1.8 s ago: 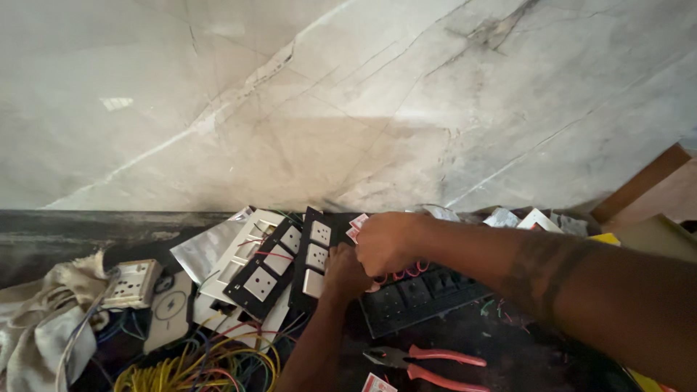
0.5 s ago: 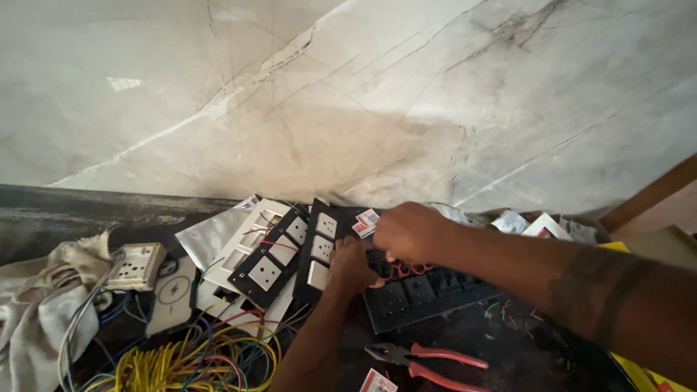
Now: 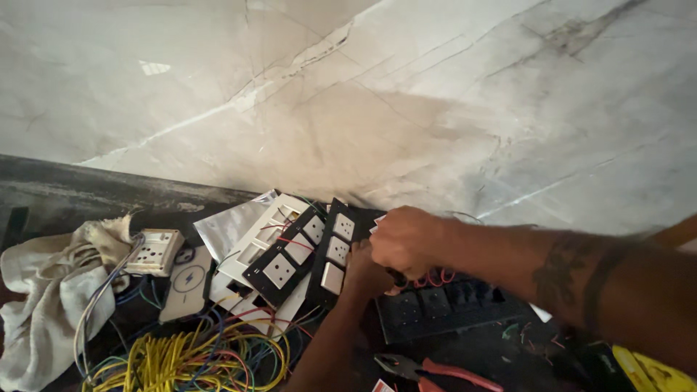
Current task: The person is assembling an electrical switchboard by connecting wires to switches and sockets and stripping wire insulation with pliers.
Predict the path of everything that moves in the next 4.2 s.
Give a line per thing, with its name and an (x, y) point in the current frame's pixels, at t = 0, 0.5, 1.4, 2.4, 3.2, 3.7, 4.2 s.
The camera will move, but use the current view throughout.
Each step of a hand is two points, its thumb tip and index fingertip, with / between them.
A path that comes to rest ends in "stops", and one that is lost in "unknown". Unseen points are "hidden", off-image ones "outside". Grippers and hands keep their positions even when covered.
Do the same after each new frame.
red-handled pliers: (429, 373) (429, 373) (429, 373) (429, 373) (429, 373) (418, 383) (432, 389)
yellow screwdriver: hidden hidden (462, 348) (486, 355) stops
loose piece of red wire: hidden hidden hidden hidden hidden (507, 337) (511, 311)
looped red switchboard wire: hidden hidden (412, 275) (409, 284) (429, 300) (410, 300) (416, 294)
left hand: (392, 292)/(389, 253) (391, 284)/(375, 256) (403, 272)/(395, 279) (466, 307)/(462, 305) (489, 327)/(485, 326) (478, 315)/(476, 312) (476, 301)/(482, 292)
right hand: (406, 264)/(400, 259) (394, 264)/(395, 256) (460, 334)/(471, 299) (469, 334)/(465, 330) (518, 301)/(511, 291) (439, 381)/(431, 361) outside/(432, 372)

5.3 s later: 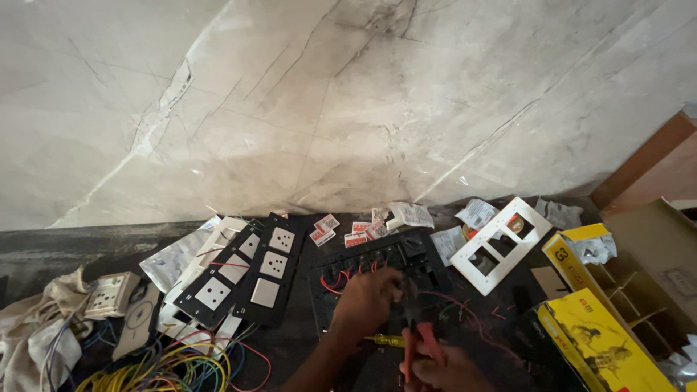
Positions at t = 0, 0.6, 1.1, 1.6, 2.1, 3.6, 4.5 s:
red-handled pliers: (416, 329) (414, 331) (415, 326) (415, 328) (417, 325) (413, 308) (485, 303)
loose piece of red wire: (463, 310) (451, 307) (458, 310) (458, 319) (466, 339) hidden (448, 331)
looped red switchboard wire: (329, 289) (327, 293) (331, 291) (331, 292) (333, 294) (332, 294) (314, 294)
left hand: (391, 289)/(399, 279) (394, 292)/(394, 291) (394, 290)/(393, 289) (392, 294)/(391, 293) (391, 286)/(390, 286) (386, 287)/(380, 289) (430, 328)/(439, 315)
right hand: (417, 364)/(403, 354) (413, 365)/(406, 340) (411, 361)/(405, 337) (411, 356)/(402, 353) (411, 360)/(405, 335) (416, 330)/(426, 339) (474, 310)/(468, 319)

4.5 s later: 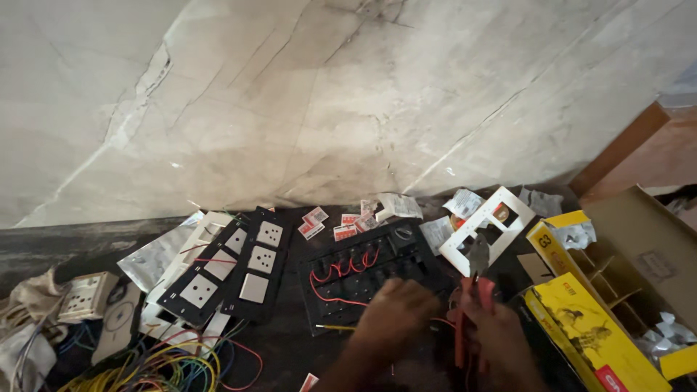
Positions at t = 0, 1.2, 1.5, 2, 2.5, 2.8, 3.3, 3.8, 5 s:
red-handled pliers: (475, 291) (444, 300) (440, 306) (433, 312) (407, 323) (395, 315) (395, 304) (388, 287) (426, 318)
loose piece of red wire: (439, 320) (366, 290) (322, 286) (344, 327) (330, 345) (345, 336) (341, 333) (337, 332) (342, 327)
left hand: (423, 318)/(432, 304) (375, 255)/(377, 255) (300, 214)/(328, 221) (356, 337)/(362, 327) (359, 289)/(356, 290) (370, 280)/(367, 281) (367, 274)/(365, 274) (379, 286)/(353, 288) (350, 298)/(352, 295)
right hand: (464, 299)/(458, 308) (439, 318)/(433, 315) (435, 324)/(431, 322) (429, 330)/(426, 336) (409, 349)/(401, 333) (390, 342)/(388, 342) (393, 324)/(404, 314) (393, 306)/(405, 311) (432, 350)/(441, 305)

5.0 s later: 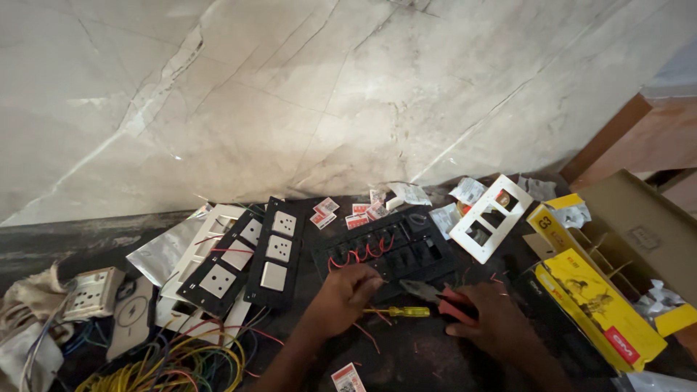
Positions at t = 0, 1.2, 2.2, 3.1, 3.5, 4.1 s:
red-handled pliers: (446, 301) (429, 299) stops
loose piece of red wire: (355, 318) (356, 318) (361, 318) (370, 326) (365, 319) (364, 319)
left hand: (377, 283)/(376, 282) (383, 273)/(381, 272) (396, 286)/(397, 287) (398, 288)/(394, 286) (394, 283)/(392, 283) (389, 278)/(385, 280)
right hand: (451, 333)/(455, 290) (397, 309)/(399, 303) (407, 293)/(407, 284) (414, 288)/(410, 297) (405, 298)/(409, 278) (401, 293)/(410, 276)

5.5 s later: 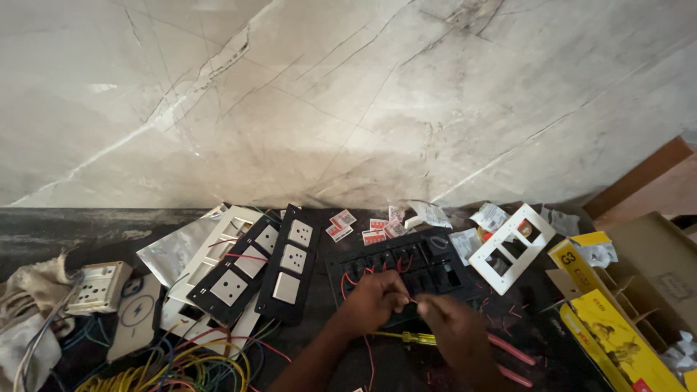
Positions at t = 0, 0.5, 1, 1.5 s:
yellow screwdriver: (405, 336) (405, 336) (402, 347) (452, 314)
loose piece of red wire: (366, 335) (367, 331) (380, 330) (387, 334)
left hand: (404, 297)/(401, 299) (404, 294)/(400, 295) (407, 284)/(404, 283) (401, 280)/(397, 281)
right hand: (424, 310)/(424, 303) (415, 300)/(421, 305) (404, 362)/(405, 340) (460, 320)/(469, 323)

